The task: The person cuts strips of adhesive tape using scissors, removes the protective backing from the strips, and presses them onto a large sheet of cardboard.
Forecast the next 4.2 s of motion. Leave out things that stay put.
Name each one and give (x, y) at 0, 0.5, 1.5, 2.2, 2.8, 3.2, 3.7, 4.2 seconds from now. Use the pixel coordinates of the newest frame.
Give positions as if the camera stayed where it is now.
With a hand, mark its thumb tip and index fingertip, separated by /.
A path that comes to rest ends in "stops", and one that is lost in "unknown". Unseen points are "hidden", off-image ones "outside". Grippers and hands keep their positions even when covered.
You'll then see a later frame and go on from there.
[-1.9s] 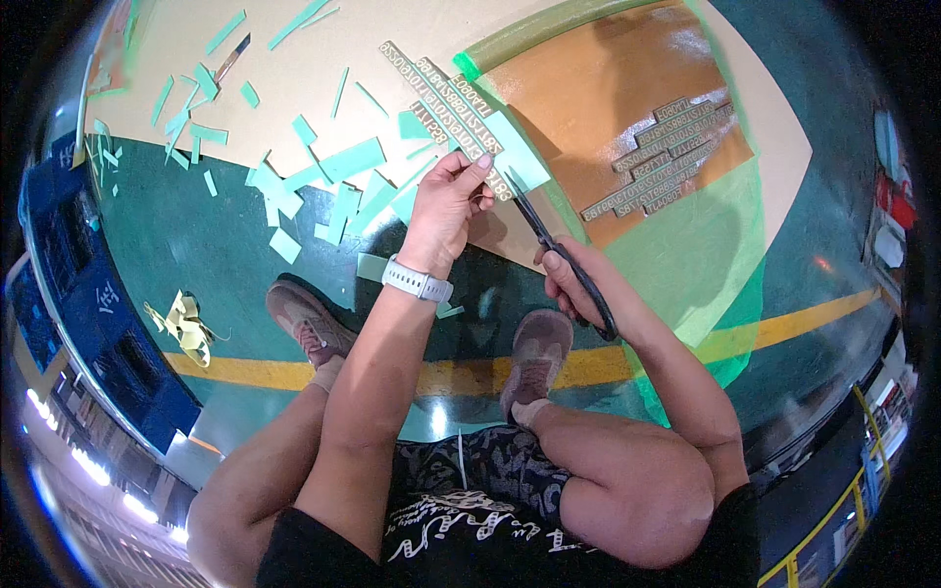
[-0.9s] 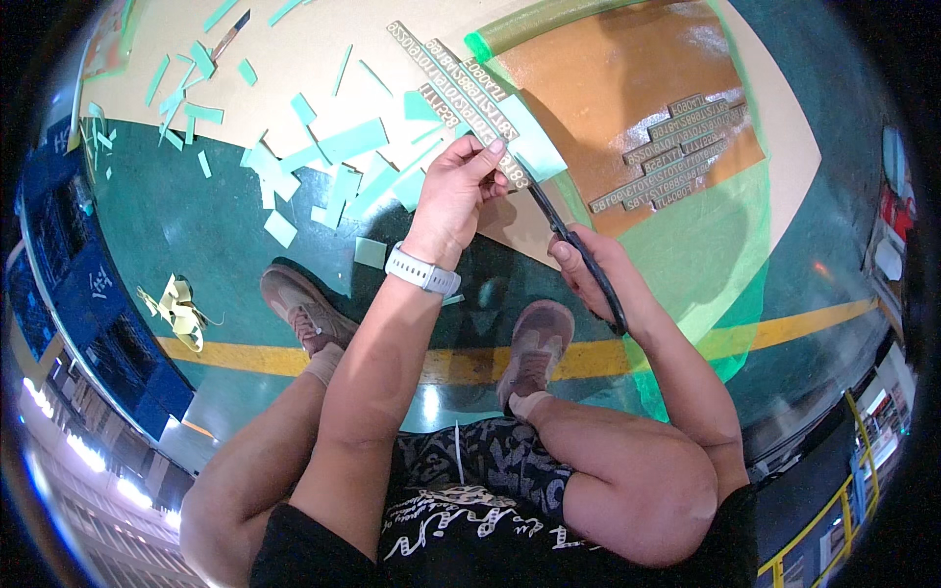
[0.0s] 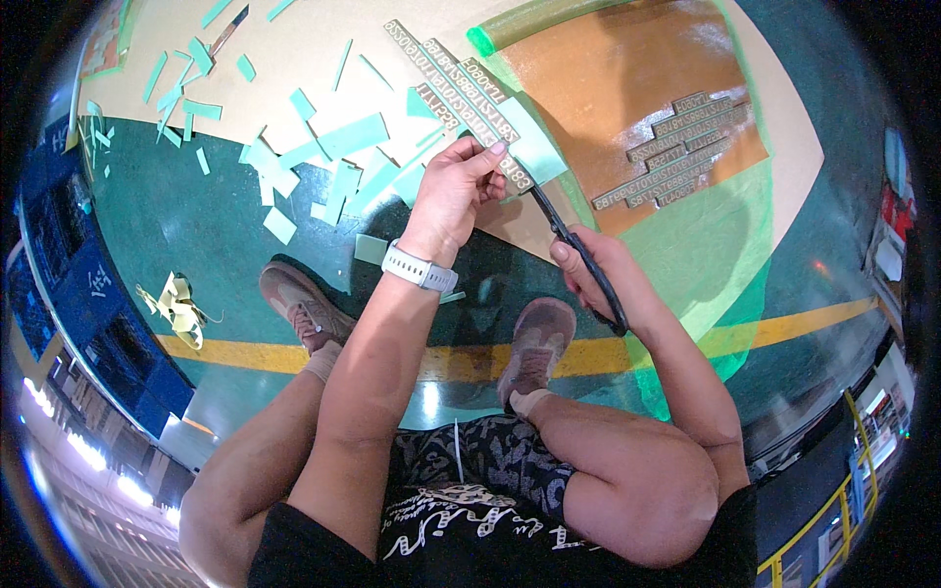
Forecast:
black scissors: (565, 235) (560, 241) (565, 241) (565, 240) (564, 239) (566, 239) (610, 273) (593, 240)
stepped number printing plate with green backing: (460, 97) (457, 101) (469, 98) (474, 101) (473, 100) (475, 99) (468, 100) (463, 125)
left hand: (499, 145)/(503, 147) (481, 127)/(490, 125) (500, 123)/(507, 123) (500, 126)/(509, 122) (497, 121)/(509, 115) (496, 124)/(507, 117) (483, 122)/(493, 118) (465, 151)/(482, 142)
right hand: (550, 248)/(566, 267) (542, 256)/(563, 264) (544, 252)/(565, 256) (543, 249)/(565, 253) (541, 250)/(565, 254) (548, 246)/(565, 251) (598, 306)/(598, 287) (588, 288)/(594, 245)

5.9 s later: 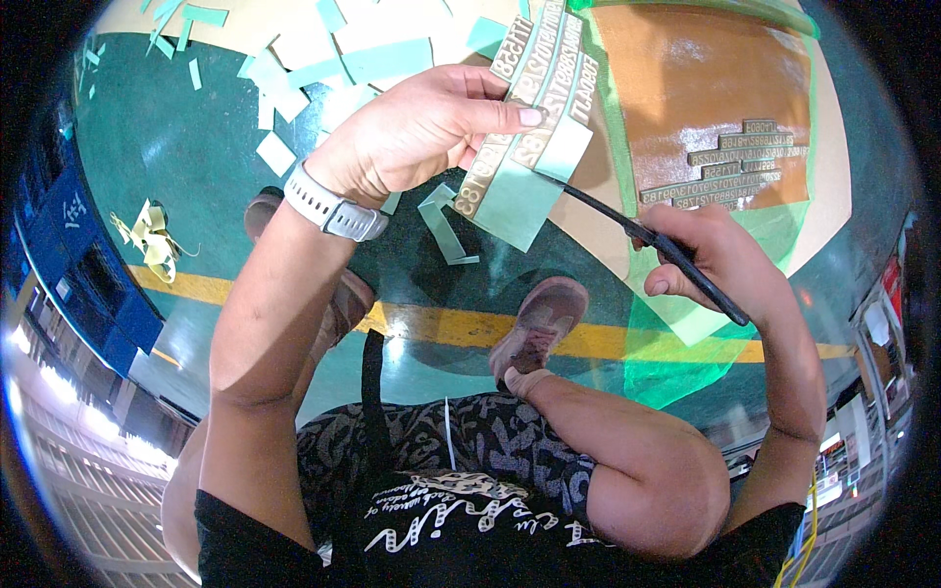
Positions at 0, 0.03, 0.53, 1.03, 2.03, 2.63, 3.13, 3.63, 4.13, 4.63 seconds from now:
black scissors: (647, 235) (647, 235) (649, 233) (645, 230) (645, 232) (655, 224) (651, 231) (622, 226) stops
stepped number printing plate with green backing: (541, 85) (541, 85) (545, 88) (552, 91) (557, 93) (525, 61) (517, 32) (563, 71) (573, 81) (574, 80)
left hand: (540, 117)/(547, 111) (538, 117)/(546, 111) (541, 120)/(550, 116) (552, 119)/(566, 114) (560, 121)/(570, 116) (525, 94)/(538, 92) (530, 56)/(553, 51) (580, 108)/(592, 109) (593, 117)/(601, 120) (598, 119)/(606, 122)
right hand: (639, 295)/(653, 246) (639, 295)/(651, 245) (636, 281)/(657, 245) (635, 281)/(650, 240) (627, 276)/(660, 245) (633, 286)/(632, 208) (606, 241)/(622, 209) (597, 236)/(596, 215) (610, 235)/(599, 220) (607, 234)/(603, 218)

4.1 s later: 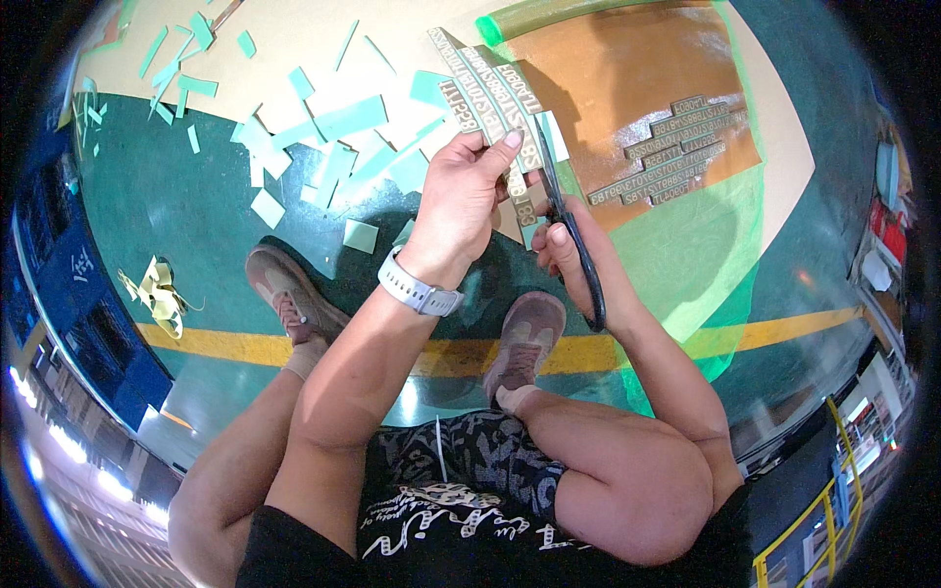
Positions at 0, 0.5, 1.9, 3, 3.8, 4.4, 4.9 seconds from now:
black scissors: (563, 220) (564, 220) (569, 220) (566, 219) (567, 166) (557, 280) (721, 313)
stepped number printing plate with green backing: (493, 107) (493, 106) (488, 106) (480, 109) (473, 118) (410, 83) (632, 101)
left hand: (513, 133)/(523, 134) (518, 133)/(529, 135) (518, 135)/(530, 129) (511, 141)/(520, 132) (490, 155)/(485, 153) (411, 132)/(421, 100) (600, 150)/(621, 132)
right hand: (548, 228)/(544, 223) (545, 228)/(548, 221) (544, 228)/(552, 234) (543, 222)/(556, 242) (522, 184)/(536, 156) (544, 293)/(548, 270) (702, 313)/(728, 306)

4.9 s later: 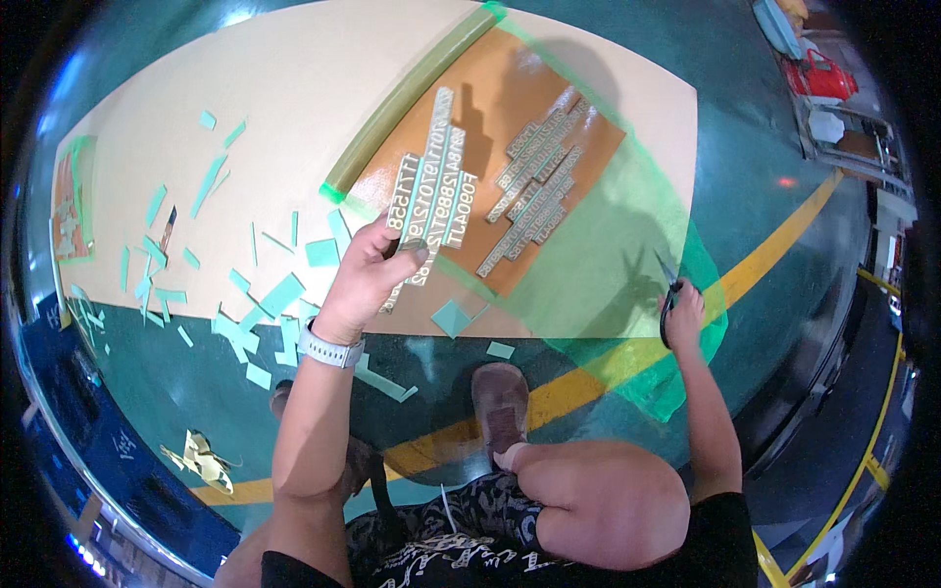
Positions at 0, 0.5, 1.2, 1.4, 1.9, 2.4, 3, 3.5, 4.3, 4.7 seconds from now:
stepped number printing plate with green backing: (429, 198) (476, 182) (461, 164) (462, 165) stops
left hand: (423, 254)/(435, 228) (460, 218)/(478, 197) (422, 206)/(425, 215) (417, 218)/(422, 227) (422, 222)/(427, 231) (426, 218)/(429, 232) (430, 216)/(428, 231) (427, 215)/(427, 231) (425, 216)/(425, 231) (431, 214)/(420, 228)
right hand: (663, 298)/(684, 278) (586, 121)/(575, 114) (519, 98)/(518, 103) (515, 100)/(515, 104) (515, 100)/(517, 101) (513, 99)/(520, 99) (514, 101)/(520, 102) (513, 99)/(518, 99) (509, 99)/(515, 97) (515, 101)/(523, 100)

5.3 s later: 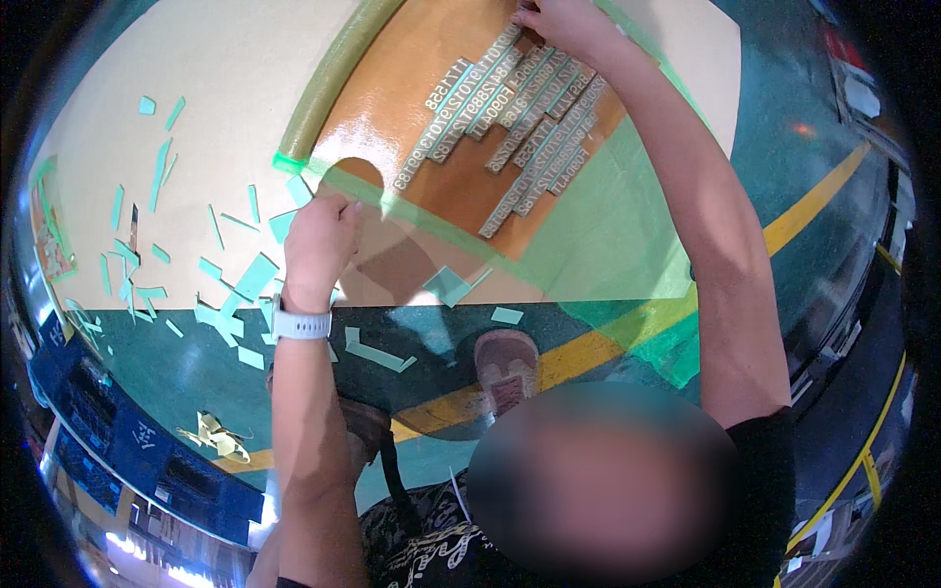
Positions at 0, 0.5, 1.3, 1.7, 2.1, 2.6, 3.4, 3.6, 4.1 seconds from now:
black scissors: (696, 269) (696, 269) (696, 269) (696, 269) (699, 206) (698, 221) (670, 63) outside (45, 350)
stepped number printing plate with green backing: (465, 100) (470, 103) (464, 100) (441, 98) (441, 98) (461, 125) (210, 198) (138, 297) (88, 439)
roll of brown adhesive sheet with green mesh liner: (335, 71) (335, 71) (335, 71) outside outside (321, 38) hidden hidden hidden
left hand: (360, 204)/(352, 218) (415, 200)/(408, 164) (456, 202)/(447, 154) (333, 124)/(303, 80) (308, 115)/(290, 90) (332, 150)/(293, 122) (113, 303)/(87, 302) (62, 350)/(49, 353) (77, 482)/(72, 477)
right hand: (518, 15)/(531, 13) (518, 20)/(528, 12) (484, 26)/(498, 33) (642, 148)/(643, 135) (678, 210)/(696, 198) (678, 203)/(710, 183) (669, 38)/(673, 37) outside unknown

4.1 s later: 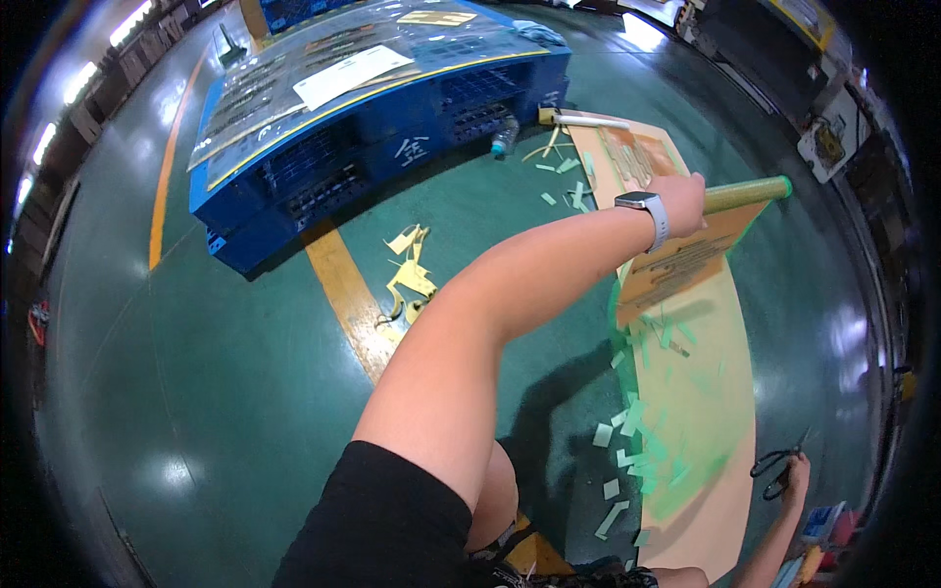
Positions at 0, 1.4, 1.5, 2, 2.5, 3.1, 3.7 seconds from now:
black scissors: (781, 462) (558, 181) (557, 193) (600, 263) (617, 302) (631, 270) (648, 226)
stepped number printing plate with green backing: (676, 259) hidden hidden hidden hidden hidden outside
roll of brown adhesive sheet with green mesh liner: (738, 194) (249, 153) (260, 112) outside outside outside outside
left hand: (704, 223)/(689, 194) (250, 226)/(241, 204) (247, 202)/(241, 174) (492, 29)/(505, 9) (580, 5)/outside outside outside
right hand: (794, 458)/(792, 457) (574, 184)/(565, 181) (576, 198)/(565, 195) (613, 261)/(607, 257) (612, 277)/(612, 276) (598, 236)/(596, 236) (651, 190)/(651, 172)

